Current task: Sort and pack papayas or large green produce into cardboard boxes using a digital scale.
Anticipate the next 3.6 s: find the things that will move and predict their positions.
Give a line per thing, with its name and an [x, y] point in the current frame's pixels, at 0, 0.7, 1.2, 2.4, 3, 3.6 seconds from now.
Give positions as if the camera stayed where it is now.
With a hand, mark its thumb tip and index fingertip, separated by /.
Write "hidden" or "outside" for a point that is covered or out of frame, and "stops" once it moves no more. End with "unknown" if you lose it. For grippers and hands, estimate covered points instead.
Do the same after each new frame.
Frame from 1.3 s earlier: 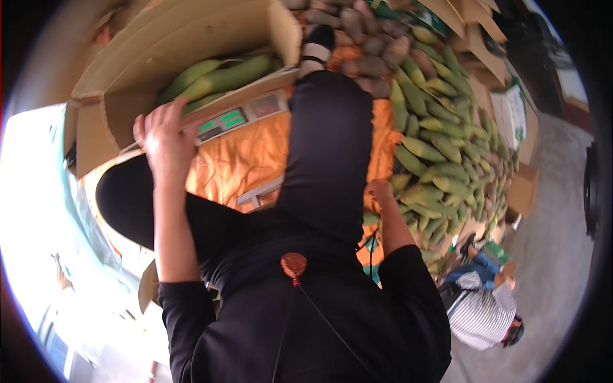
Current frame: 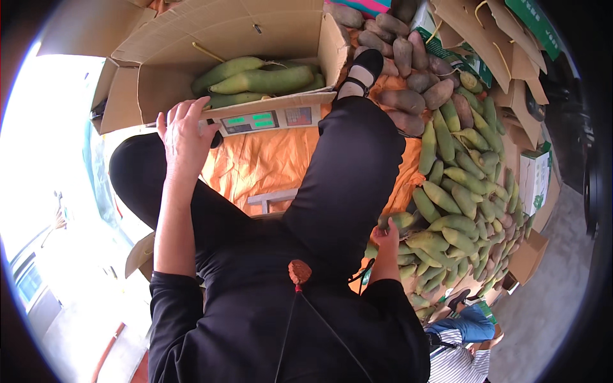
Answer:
large green radish with a yellowish tip: [396, 222] [423, 77] [211, 83] [211, 101] stops
left hand: [212, 126]/[206, 99] [205, 121]/[196, 98] [207, 122]/[196, 102] [213, 114]/[203, 99] [203, 114]/[194, 98] [144, 100]/[138, 83]
right hand: [391, 217]/[387, 223] [431, 127]/[436, 92] [249, 90]/[251, 68] [395, 191]/[392, 189] [401, 172]/[394, 168] [389, 81]/[388, 78]

